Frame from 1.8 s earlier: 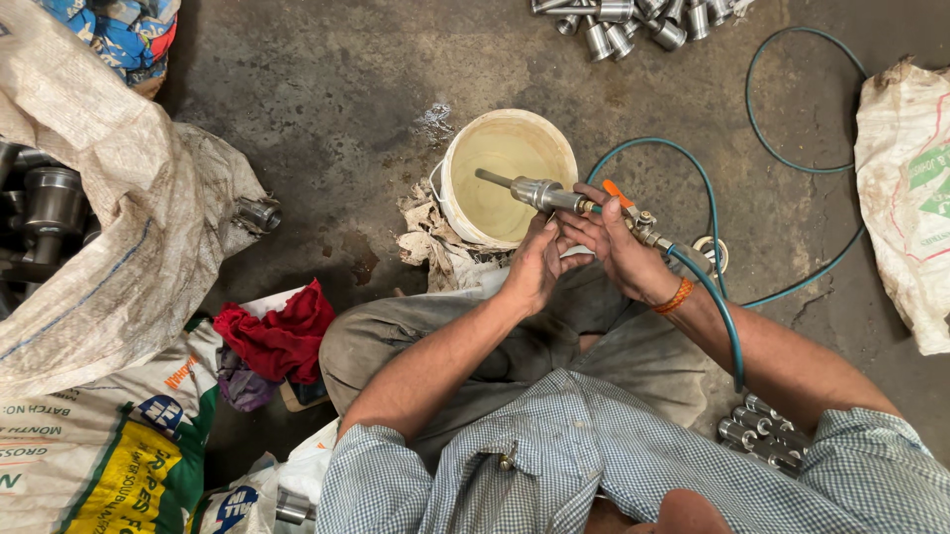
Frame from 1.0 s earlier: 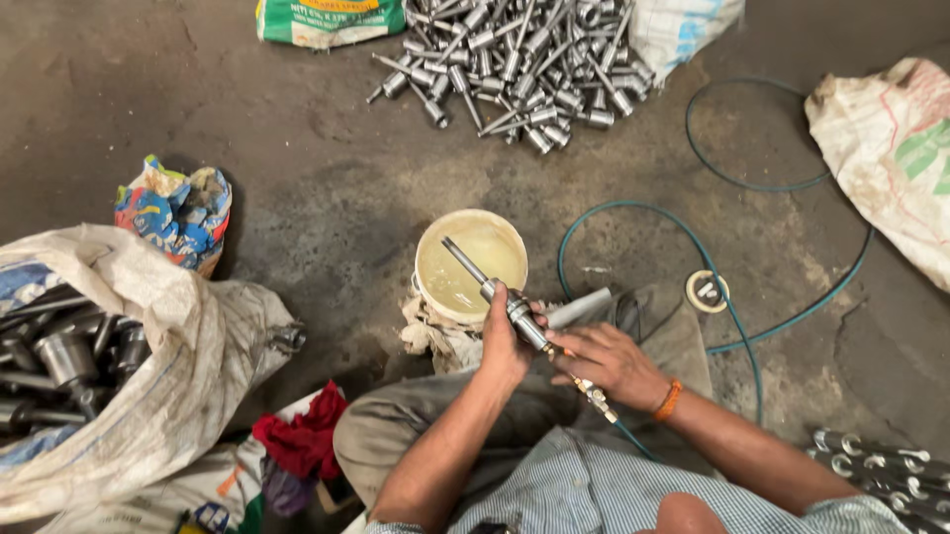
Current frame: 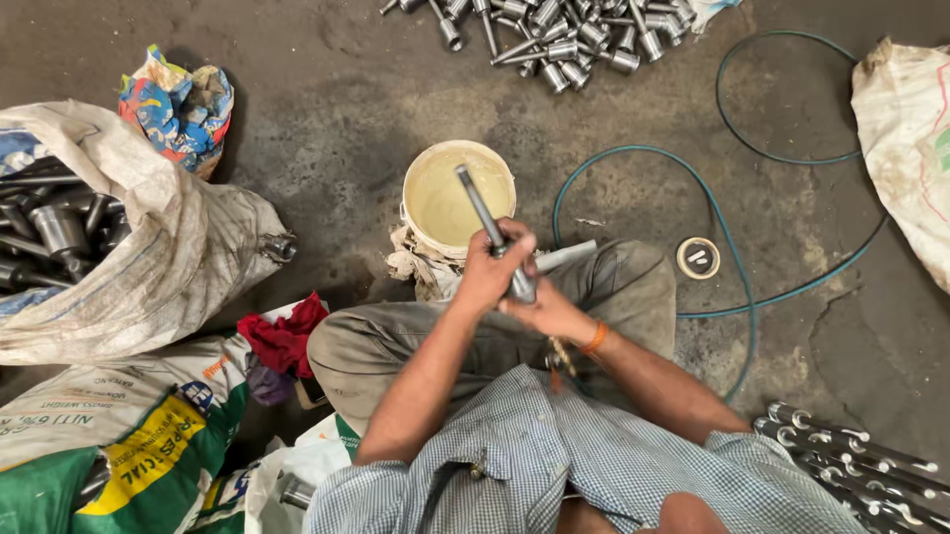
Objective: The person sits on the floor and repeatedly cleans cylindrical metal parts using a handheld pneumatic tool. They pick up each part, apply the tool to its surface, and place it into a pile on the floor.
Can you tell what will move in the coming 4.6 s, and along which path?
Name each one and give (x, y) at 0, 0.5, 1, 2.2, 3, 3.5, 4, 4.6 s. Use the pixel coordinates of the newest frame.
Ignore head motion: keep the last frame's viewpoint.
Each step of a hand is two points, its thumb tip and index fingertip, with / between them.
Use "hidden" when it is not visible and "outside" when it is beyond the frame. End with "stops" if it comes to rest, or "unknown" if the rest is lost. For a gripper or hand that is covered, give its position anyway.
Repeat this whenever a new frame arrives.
pneumatic tool with orange valve lever and teal hose: (534, 309) (528, 289) (534, 306) (552, 315) (564, 265) (574, 259) (581, 247) (571, 267)
cylindrical steel part with shaft: (494, 237) (481, 239) (479, 259) (521, 250) outside hidden hidden hidden
left hand: (530, 236)/(525, 234) (499, 220)/(496, 213) (506, 258)/(479, 215) (504, 213)/(493, 199) outside (500, 74)/(504, 52) (335, 462)/(333, 462) (334, 484)/(312, 479)
right hand: (505, 312)/(506, 299) (506, 293)/(514, 277) (500, 312)/(509, 284) (528, 321)/(527, 309) (552, 281)/(559, 278) (562, 275)/(575, 279) (572, 256)/(582, 263) (561, 282)/(566, 282)

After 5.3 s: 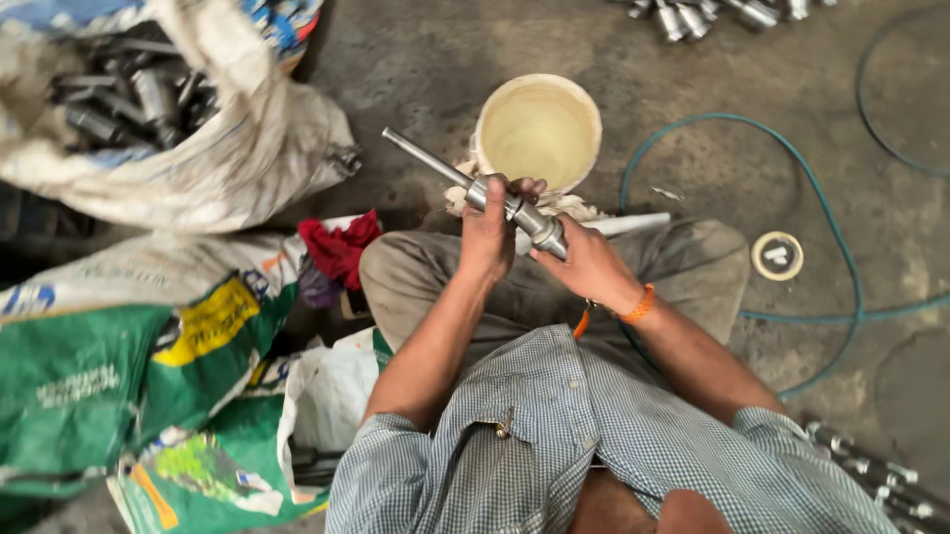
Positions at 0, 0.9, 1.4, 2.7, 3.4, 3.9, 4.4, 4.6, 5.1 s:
pneumatic tool with orange valve lever and teal hose: (549, 240) (580, 274) (585, 248) (585, 251) (673, 224) (633, 255) (588, 233) (584, 228) (583, 226)
cylindrical steel part with shaft: (475, 188) (543, 212) (552, 187) (548, 183) (695, 161) (624, 186) (563, 166) (555, 169) (551, 170)
left hand: (490, 179)/(506, 182) (483, 168)/(474, 121) (488, 172)/(498, 135) (557, 148)/(582, 131) (647, 279)/(642, 281) (625, 219)/(651, 237) (575, 193)/(602, 209) (567, 193)/(597, 209) (563, 192)/(592, 211)
right hand: (536, 254)/(553, 228) (557, 286)/(557, 266) (562, 262)/(568, 250) (563, 266)/(569, 258) (650, 219)/(661, 239) (616, 260)/(614, 277) (573, 281)/(582, 219) (573, 282)/(573, 220) (571, 278)/(572, 216)

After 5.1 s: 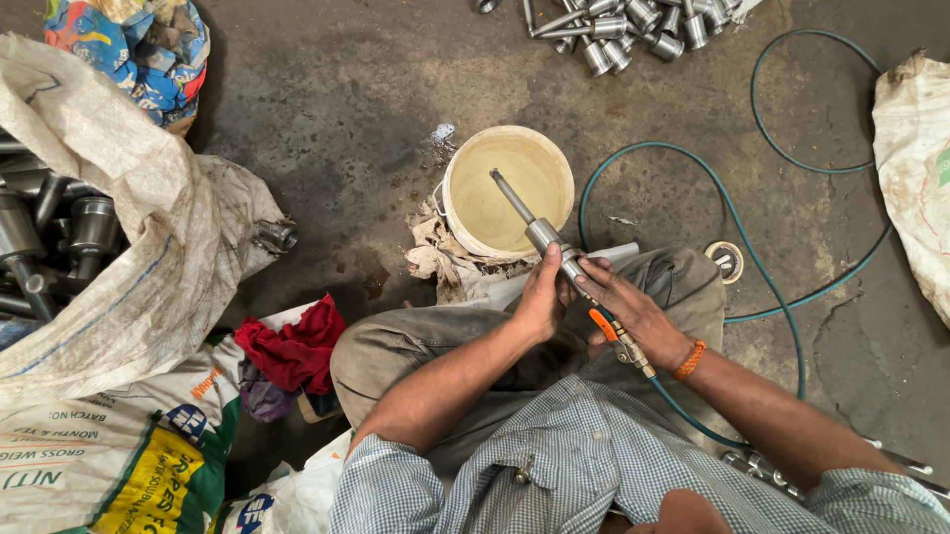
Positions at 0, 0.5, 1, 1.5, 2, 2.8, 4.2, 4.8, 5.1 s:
pneumatic tool with orange valve lever and teal hose: (583, 282) (595, 276) (609, 251) (610, 231) (592, 214) (576, 205) (621, 322) (582, 299) (588, 336)
cylindrical steel part with shaft: (537, 227) (539, 224) (542, 213) (540, 203) (526, 194) (515, 193) (591, 230) (566, 244) (585, 266)
left hand: (551, 247)/(581, 261) (551, 248)/(584, 250) (556, 245)/(588, 241) (563, 247)/(584, 232) (557, 247)/(566, 214) (548, 239)/(555, 206) (594, 245)/(620, 248) (606, 231)/(599, 226) (614, 267)/(613, 250)
right hand: (587, 343)/(576, 277) (610, 322)/(594, 262) (657, 267)/(609, 236) (672, 226)/(599, 226) (654, 207)/(573, 225) (631, 192)/(563, 214) (648, 315)/(621, 282) (556, 306)/(566, 288) (574, 328)/(560, 317)

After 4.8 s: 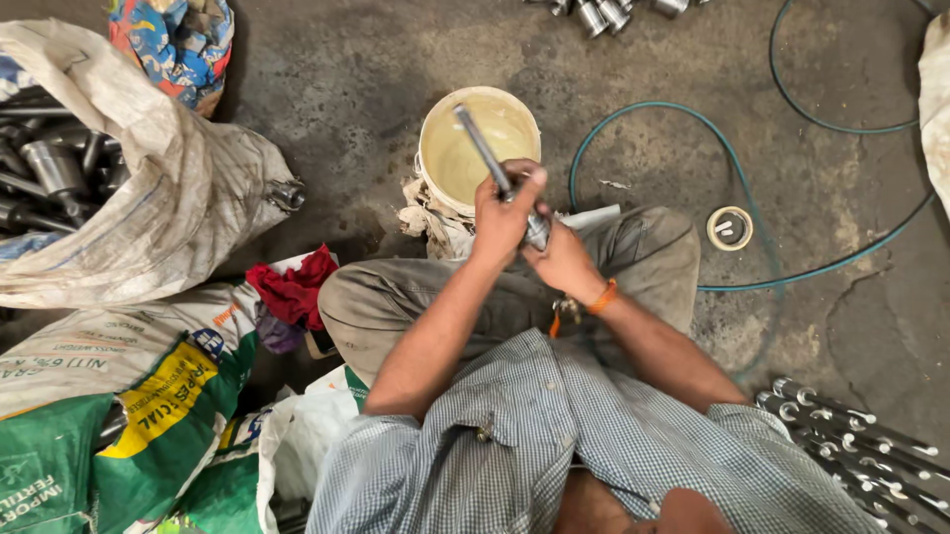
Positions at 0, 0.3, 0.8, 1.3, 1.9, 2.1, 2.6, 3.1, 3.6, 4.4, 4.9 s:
pneumatic tool with orange valve lever and teal hose: (543, 249) (543, 282) (563, 267) (569, 272) (589, 262) (607, 246) (599, 215) (606, 204) (639, 184) (640, 198) (626, 205)
cylindrical steel part with shaft: (508, 190) (514, 207) (538, 203) (535, 214) (568, 198) (604, 177) (606, 117) hidden hidden hidden hidden
left hand: (543, 177)/(540, 174) (538, 207)/(543, 193) (556, 228)/(548, 173) (533, 168)/(509, 157) (570, 143)/(544, 141) (601, 122)/(604, 109) (643, 35)/(612, 72) outside (628, 275)/(634, 247) (565, 325)/(570, 275) (321, 429)/(312, 431)
right hand: (516, 255)/(529, 240) (526, 273)/(522, 266) (538, 274)/(535, 261) (537, 276)/(548, 261) (568, 265)/(574, 260) (583, 252)/(588, 251) (576, 222)/(584, 212) (589, 210)/(593, 211) (641, 163)/(628, 180) (642, 173)/(634, 198) (617, 192)/(619, 217)

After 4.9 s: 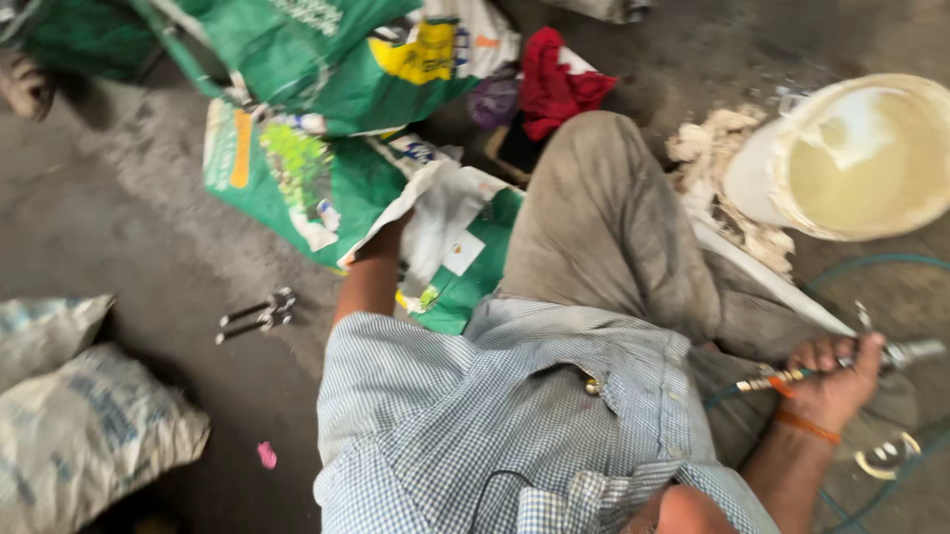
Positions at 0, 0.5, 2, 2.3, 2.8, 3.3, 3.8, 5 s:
pneumatic tool with orange valve lever and teal hose: (876, 359) (823, 358) (737, 348) (741, 338) (782, 320) (788, 339) (884, 350) (837, 293)
cylindrical steel part with shaft: hidden hidden (789, 278) (809, 264) (834, 242) (855, 264) outside (867, 209)
left hand: (434, 212)/(426, 207) (440, 184)/(436, 176) (892, 213)/(880, 136) (850, 237)/(892, 146) (840, 165)/(872, 175) (910, 188)/outside (755, 413)/(778, 400) (850, 245)/(868, 268)
right hand: (885, 341)/(853, 359) (826, 344)/(809, 354) (715, 328)/(739, 298) (716, 319)/(737, 296) (760, 305)/(800, 302) (765, 319)/(783, 308) (868, 325)/(860, 342) (785, 322)/(860, 280)

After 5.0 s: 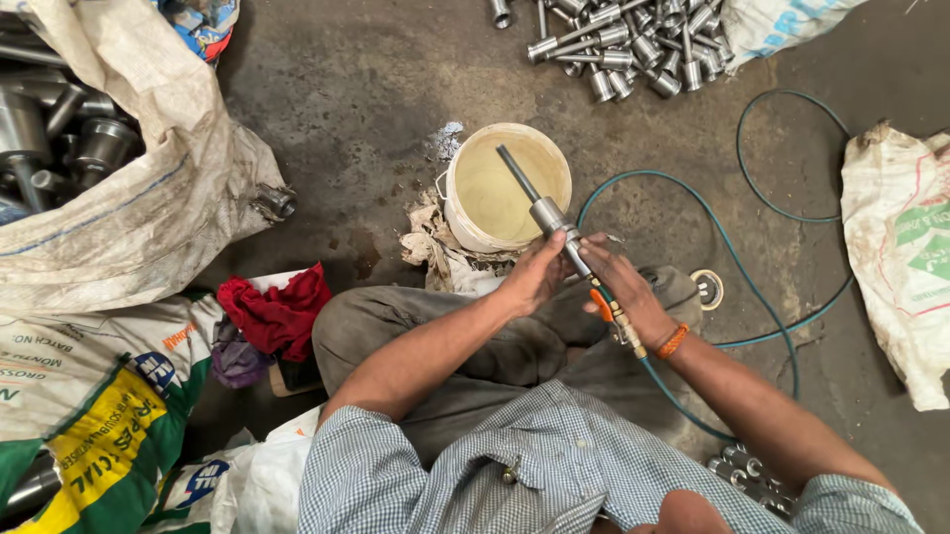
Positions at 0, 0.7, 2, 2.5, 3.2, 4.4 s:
pneumatic tool with orange valve lever and teal hose: (583, 264) (592, 239) (580, 206) (577, 205) (574, 206) (591, 266)
cylindrical steel part with shaft: (542, 208) (536, 195) (521, 187) (520, 188) (518, 189) (580, 173)
left hand: (557, 233)/(580, 232) (549, 224)/(575, 221) (544, 227)/(558, 203) (541, 228)/(555, 203) (539, 227)/(552, 200) (589, 178)/(600, 194)
right hand: (581, 308)/(584, 250) (609, 256)/(595, 221) (610, 200)/(574, 197) (603, 197)/(572, 196) (599, 198)/(568, 198) (626, 279)/(597, 262)

